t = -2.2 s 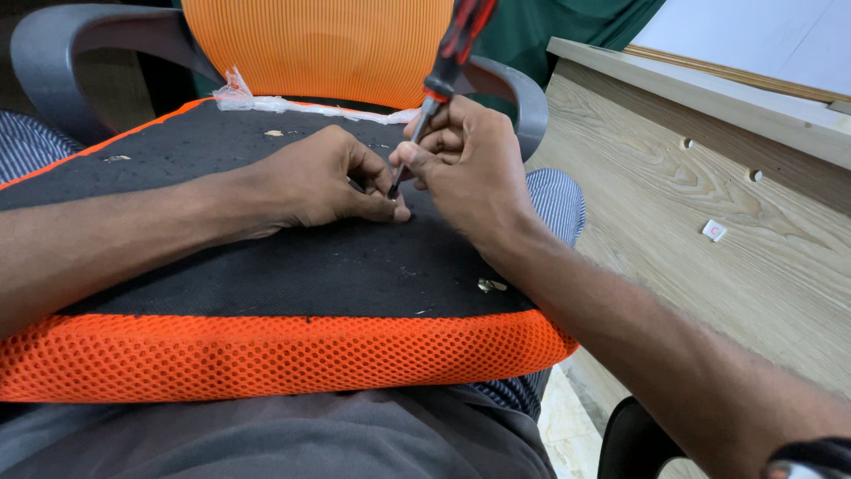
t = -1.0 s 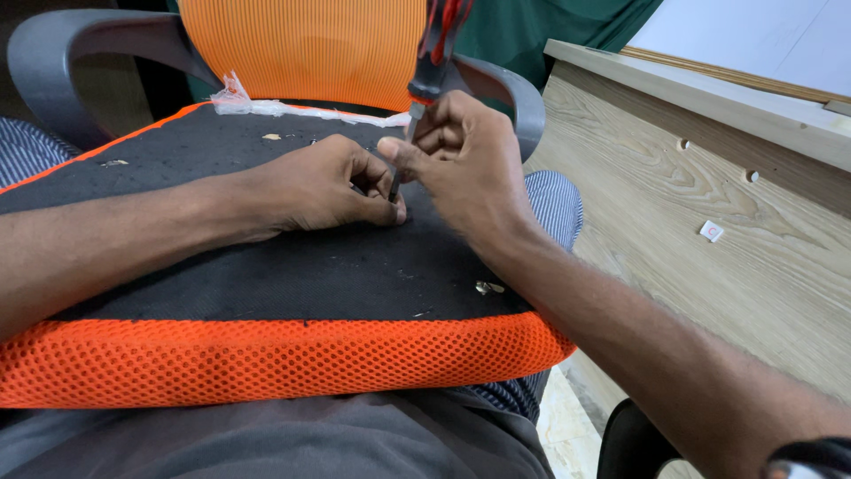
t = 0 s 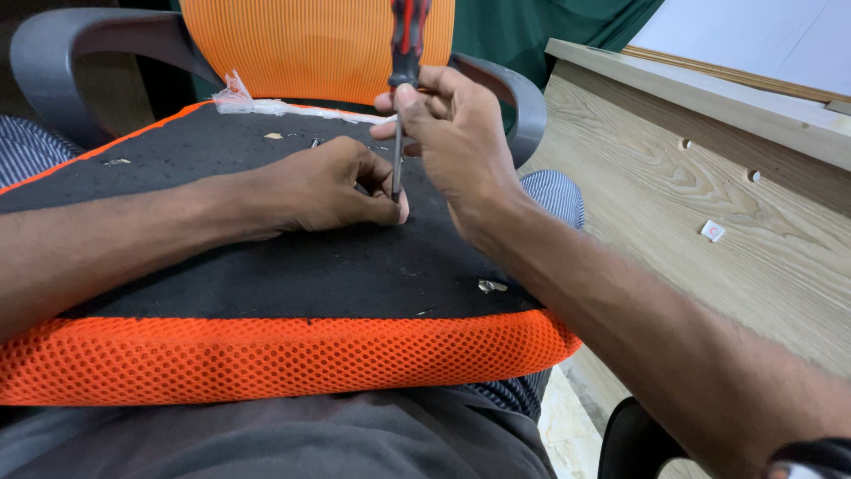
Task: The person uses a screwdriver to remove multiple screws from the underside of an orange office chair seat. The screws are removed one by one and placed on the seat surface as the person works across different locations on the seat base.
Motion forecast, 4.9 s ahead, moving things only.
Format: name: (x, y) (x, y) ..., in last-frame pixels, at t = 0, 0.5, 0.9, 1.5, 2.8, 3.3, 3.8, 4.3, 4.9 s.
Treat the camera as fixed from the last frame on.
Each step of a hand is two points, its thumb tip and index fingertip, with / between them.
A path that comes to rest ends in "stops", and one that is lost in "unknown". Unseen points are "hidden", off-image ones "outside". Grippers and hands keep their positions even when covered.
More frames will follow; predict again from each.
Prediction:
red and black screwdriver: (404, 75) (391, 71) (412, 56) (437, 61) (417, 56) (417, 60) (414, 64) (413, 62) (419, 54)
left hand: (406, 219)/(392, 225) (403, 218)/(393, 223) (407, 218)/(386, 223) (403, 217)/(389, 223) (402, 216)/(388, 217) (400, 216)/(392, 218) (399, 216)/(396, 216) (410, 217)/(388, 204) (407, 213)/(391, 208)
right hand: (401, 83)/(394, 78) (400, 54)/(388, 52) (394, 68)/(399, 73) (403, 34)/(396, 45) (386, 62)/(399, 55) (389, 65)/(398, 41) (399, 69)/(401, 52) (396, 71)/(408, 62) (387, 57)/(400, 44)

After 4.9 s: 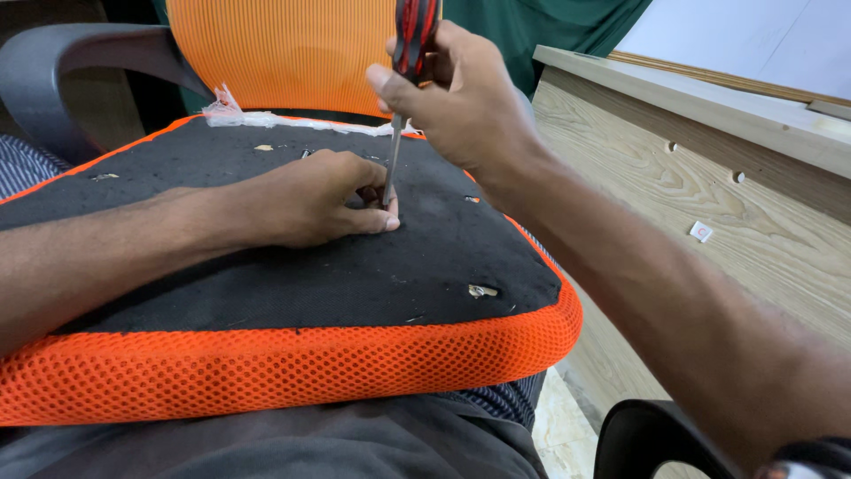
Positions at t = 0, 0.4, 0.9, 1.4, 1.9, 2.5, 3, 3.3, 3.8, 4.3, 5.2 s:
red and black screwdriver: (407, 72) (407, 76) (404, 76) (402, 77) (385, 79) (389, 90) (417, 88) (404, 88) (399, 94) (422, 95) (381, 159)
left hand: (397, 226)/(382, 221) (402, 227)/(384, 220) (398, 226)/(383, 219) (404, 228)/(382, 217) (402, 227)/(382, 220) (396, 207)/(381, 215) (399, 202)/(400, 203) (399, 200)/(404, 204) (396, 187)/(402, 202) (396, 202)/(393, 206) (315, 171)/(291, 142)
right hand: (376, 75)/(389, 63) (370, 95)/(391, 86) (377, 78)/(380, 87) (383, 80)/(384, 67) (367, 102)/(374, 83) (386, 93)/(378, 65) (387, 87)/(383, 63) (389, 95)/(383, 81) (405, 71)/(380, 77) (371, 108)/(398, 110) (380, 185)/(380, 164)

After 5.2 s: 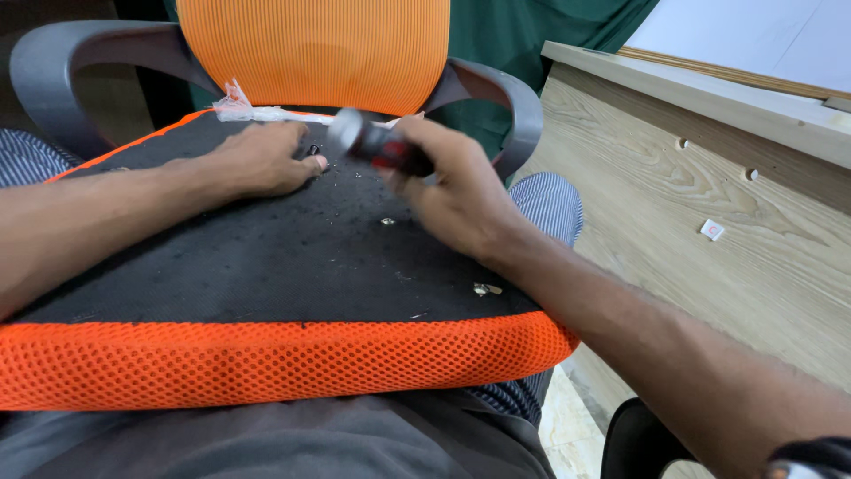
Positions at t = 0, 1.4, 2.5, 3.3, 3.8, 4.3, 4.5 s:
red and black screwdriver: (388, 150) (373, 196) (475, 162) (506, 138) (483, 158) outside outside
orange chair seat with black underside: (279, 257) (279, 257) (283, 252) (298, 256) (309, 270) stops
small metal screw: (314, 150) (314, 150) (314, 150) (314, 150) (314, 150) (310, 159) (305, 166)
left hand: (321, 163)/(297, 134) (279, 147)/(266, 146) (200, 141)/(167, 138) (176, 123)/(130, 148) (172, 128)/(159, 126) (308, 164)/(319, 155) (297, 167)/(299, 157)
right hand: (387, 177)/(387, 156) (379, 214)/(380, 202) (467, 177)/(484, 168) (492, 166)/(508, 162) (473, 176)/(482, 170) outside/(421, 11) outside/(405, 3)

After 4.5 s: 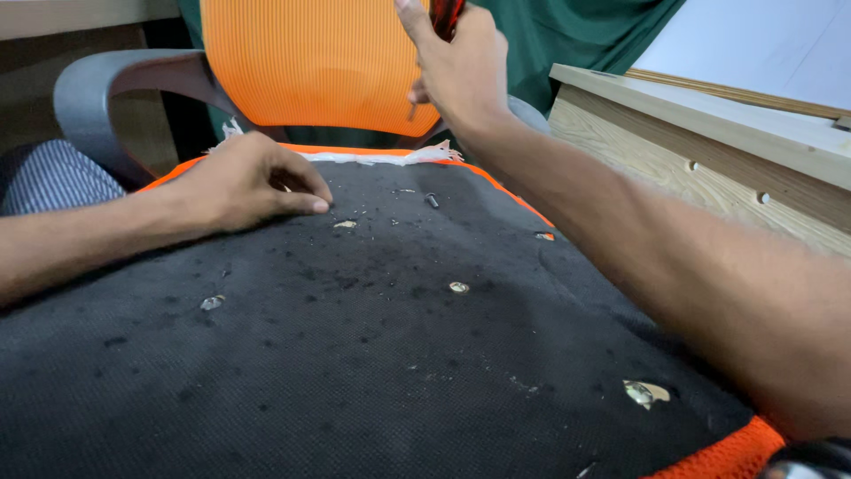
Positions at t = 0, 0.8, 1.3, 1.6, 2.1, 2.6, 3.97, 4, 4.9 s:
red and black screwdriver: (443, 27) (385, 144) (380, 150) (379, 152) (378, 152) (375, 106) (352, 120) (351, 119) (322, 103)
small metal screw: (328, 205) (261, 173) (289, 176) (288, 184) (290, 189) stops
left hand: (323, 210)/(324, 198) (263, 184)/(264, 175) (287, 189)/(289, 181) (288, 189)/(292, 177) (285, 194)/(290, 182) (284, 195)/(284, 188) (281, 203)/(288, 191) (281, 203)/(288, 191) (287, 200)/(292, 197)
right hand: (406, 7)/(433, 48) (366, 128)/(351, 154) (363, 140)/(349, 162) (363, 139)/(349, 163) (364, 138)/(350, 164) (349, 115)/(351, 118) (322, 142)/(337, 136) (320, 142)/(337, 136) (296, 138)/(317, 132)

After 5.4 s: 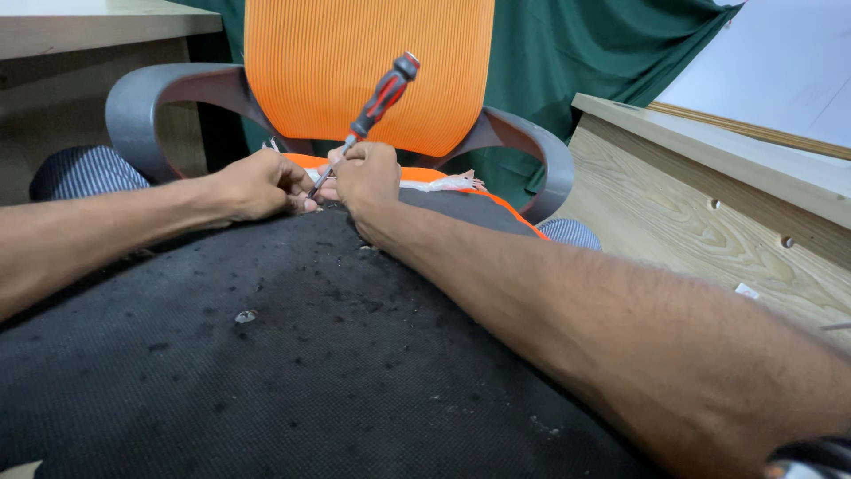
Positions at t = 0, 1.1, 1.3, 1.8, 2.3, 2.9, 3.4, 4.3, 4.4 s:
red and black screwdriver: (363, 125) (356, 115) (353, 115) (339, 113) (351, 116) (343, 116) (344, 117) stops
right hand: (331, 151)/(330, 161) (327, 164)/(341, 149) (327, 164)/(336, 152) (321, 166)/(334, 157) stops

